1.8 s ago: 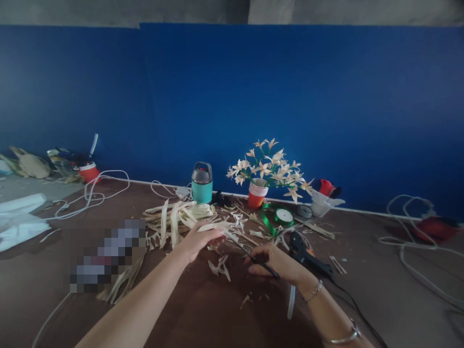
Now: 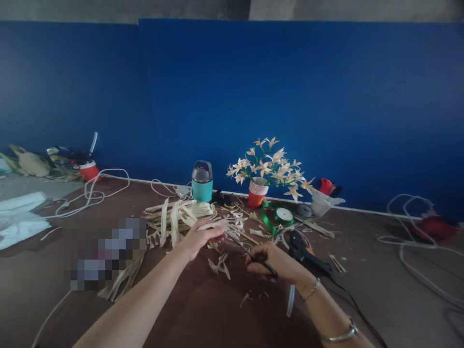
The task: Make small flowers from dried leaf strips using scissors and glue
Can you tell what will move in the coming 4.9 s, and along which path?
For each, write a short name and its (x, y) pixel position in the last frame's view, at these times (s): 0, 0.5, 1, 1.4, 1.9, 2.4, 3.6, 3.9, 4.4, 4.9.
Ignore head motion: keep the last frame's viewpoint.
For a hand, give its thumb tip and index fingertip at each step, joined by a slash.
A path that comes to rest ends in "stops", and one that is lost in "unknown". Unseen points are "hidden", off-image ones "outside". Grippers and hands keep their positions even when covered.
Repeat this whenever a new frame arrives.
black-handled scissors: (252, 256) (252, 256) (251, 255) (250, 255) (256, 247) (258, 237) (262, 229) stops
dried leaf piece: (215, 225) (215, 225) (215, 224) (216, 225) (207, 219) (216, 222) (248, 244) stops
left hand: (225, 229)/(226, 231) (225, 229)/(223, 228) (226, 228)/(227, 229) (226, 227)/(228, 228) (212, 219)/(211, 224) (218, 223)/(220, 221) (250, 249)/(247, 255) (245, 251)/(242, 255) (248, 247)/(243, 254) (251, 249)/(244, 255)
right hand: (246, 268)/(248, 268) (245, 268)/(247, 268) (243, 266)/(246, 266) (242, 265)/(245, 266) (249, 251)/(253, 246) (252, 243)/(254, 242) (249, 241)/(251, 231) stops

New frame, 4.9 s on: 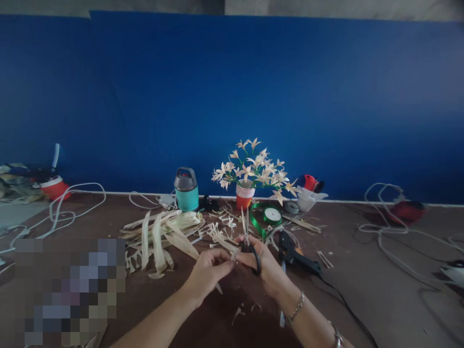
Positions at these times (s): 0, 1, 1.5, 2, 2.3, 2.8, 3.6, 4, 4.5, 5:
black-handled scissors: (247, 244) (238, 254) (243, 247) (246, 254) (243, 252) (234, 258) (229, 269) stops
thin wooden stick: hidden hidden hidden hidden hidden (238, 243) (240, 242) (244, 236) (238, 232) (239, 232)
left hand: (239, 262)/(233, 268) (208, 267)/(210, 268) (203, 255)/(211, 260) (220, 267)/(221, 267) (216, 262)/(220, 264) (221, 253)/(226, 251) (222, 248)/(221, 243) (224, 247)/(221, 244) (231, 256)/(233, 253) (229, 255)/(226, 259)
right hand: (236, 256)/(237, 243) (236, 262)/(233, 253) (247, 254)/(247, 244) (251, 258)/(252, 254) (248, 257)/(250, 253) (237, 269)/(239, 259) (253, 244)/(248, 247) (249, 239)/(244, 238) (233, 248)/(232, 253) (233, 248)/(234, 255)

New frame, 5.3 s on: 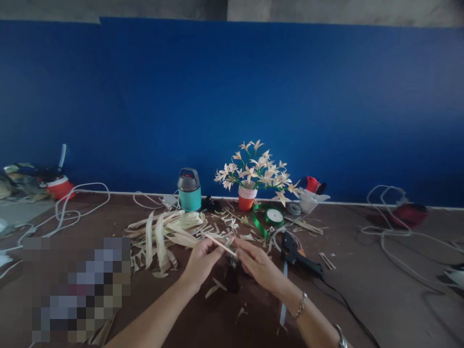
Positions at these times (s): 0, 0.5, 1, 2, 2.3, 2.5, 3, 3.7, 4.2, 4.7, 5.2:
thin wooden stick: (225, 248) (226, 246) (226, 245) (226, 243) (227, 242) (227, 244) (226, 244) (225, 245) (239, 227) (246, 229) (249, 228)
small dried leaf petal: (225, 249) (226, 248) (225, 248) (227, 247) (230, 246) (229, 248) (223, 247) (226, 247) (224, 244) (241, 247) hidden
left hand: (227, 247)/(227, 249) (226, 247)/(227, 248) (224, 246)/(223, 252) (226, 247)/(227, 248) (229, 248)/(233, 252) (227, 249)/(231, 255) (221, 248)/(215, 259) (224, 247)/(227, 256) (222, 245)/(223, 258) (222, 262)/(225, 269) (216, 278)/(219, 280)
right hand: (236, 248)/(228, 241) (234, 258)/(225, 245) (236, 257)/(221, 243) (233, 254)/(224, 242) (237, 255)/(226, 244) (235, 257)/(224, 245) (240, 263)/(222, 241) (233, 256)/(226, 239) (251, 249)/(238, 229) (246, 243)/(247, 250) (249, 240)/(245, 241)

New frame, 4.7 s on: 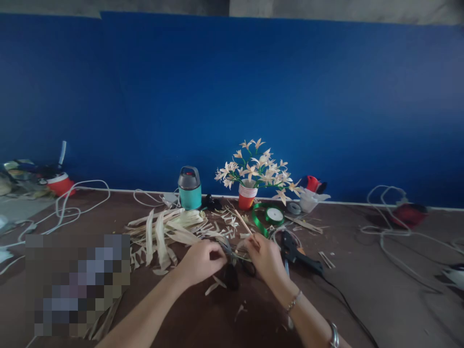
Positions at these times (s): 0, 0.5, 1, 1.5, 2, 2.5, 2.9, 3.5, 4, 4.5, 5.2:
thin wooden stick: (246, 227) (249, 227) (233, 240) (242, 232) (241, 235) (233, 237) (227, 240) (224, 242) (245, 221) (226, 243) (240, 231)
small dried leaf petal: (220, 282) (221, 278) (228, 255) (234, 248) (228, 246) (226, 248) (230, 247) (224, 246) (226, 240) (223, 246) (234, 251)
left hand: (222, 260)/(225, 267) (216, 275)/(218, 278) (223, 261)/(226, 255) (225, 249)/(229, 252) (227, 246)/(227, 251) (229, 247)/(229, 251) (231, 251)/(232, 250) (225, 247)/(223, 256) (224, 245)/(222, 256) (225, 246)/(225, 253) (228, 252)/(230, 259)
right hand: (246, 241)/(246, 248) (249, 238)/(245, 239) (234, 253)/(235, 259) (237, 247)/(239, 251) (240, 250)/(240, 255) (235, 253)/(230, 248) (232, 249)/(222, 245) (232, 254)/(221, 241) (252, 244)/(241, 224) (233, 254)/(222, 242) (240, 243)/(239, 247)

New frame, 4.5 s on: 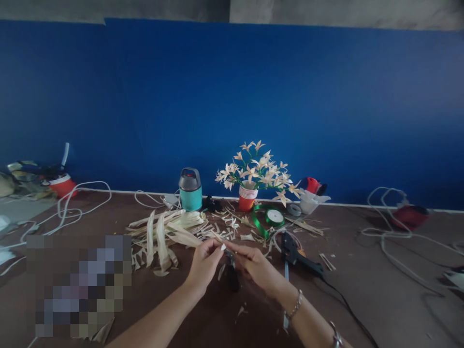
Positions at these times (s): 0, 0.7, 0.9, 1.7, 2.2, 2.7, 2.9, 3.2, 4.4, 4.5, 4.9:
thin wooden stick: (226, 245) (240, 232) (246, 229) (249, 228) (241, 234) (233, 239) (235, 237) (236, 237) (227, 243) stops
small dried leaf petal: (223, 247) (234, 253) hidden hidden hidden hidden hidden hidden hidden hidden hidden
small dried leaf petal: hidden hidden hidden (231, 298) (234, 260) (232, 252) (230, 254) (234, 257) (229, 247) stops
left hand: (225, 248)/(225, 254) (229, 254)/(231, 261) (225, 262)/(226, 264) (223, 278)/(228, 276) (229, 267)/(232, 268) (231, 252)/(231, 253) (233, 256)/(229, 261) (236, 264)/(233, 265) (227, 247)/(228, 250) (226, 247)/(228, 248) (226, 247)/(226, 256)
right hand: (233, 256)/(222, 243) (240, 244)/(240, 248) (249, 240)/(247, 247) (255, 240)/(251, 242) (245, 247)/(243, 251) (237, 253)/(239, 260) (234, 256)/(234, 257) (236, 251)/(238, 259) (234, 252)/(226, 245) stops

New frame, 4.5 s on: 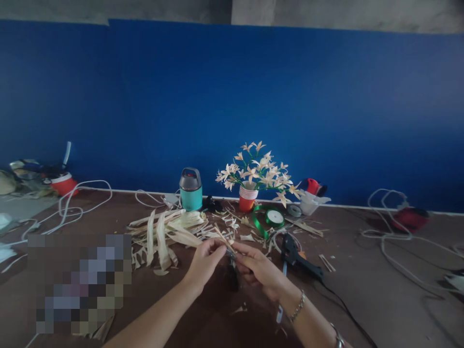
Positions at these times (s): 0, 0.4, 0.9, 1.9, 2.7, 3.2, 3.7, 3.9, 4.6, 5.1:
thin wooden stick: (227, 244) (226, 243) (224, 243) (224, 243) (223, 240) (233, 233) (247, 231) (249, 237) (254, 224) (251, 225)
small dried leaf petal: (228, 247) (227, 246) (223, 246) (224, 245) (223, 243) (233, 248) (219, 236) (215, 236) hidden hidden
left hand: (226, 247)/(228, 248) (226, 247)/(226, 256) (224, 245)/(222, 257) (225, 246)/(227, 254) (225, 246)/(222, 259) (228, 250)/(230, 258) (212, 238)/(216, 238) (207, 239)/(211, 242) (203, 252)/(208, 254) (204, 270)/(204, 268)
right hand: (234, 253)/(226, 246) (233, 254)/(224, 244) (241, 264)/(223, 239) (233, 256)/(221, 241) (243, 261)/(225, 237) (240, 249)/(239, 249) (258, 241)/(255, 247) (258, 243)/(254, 248) (265, 236)/(258, 234) (264, 237)/(257, 238)

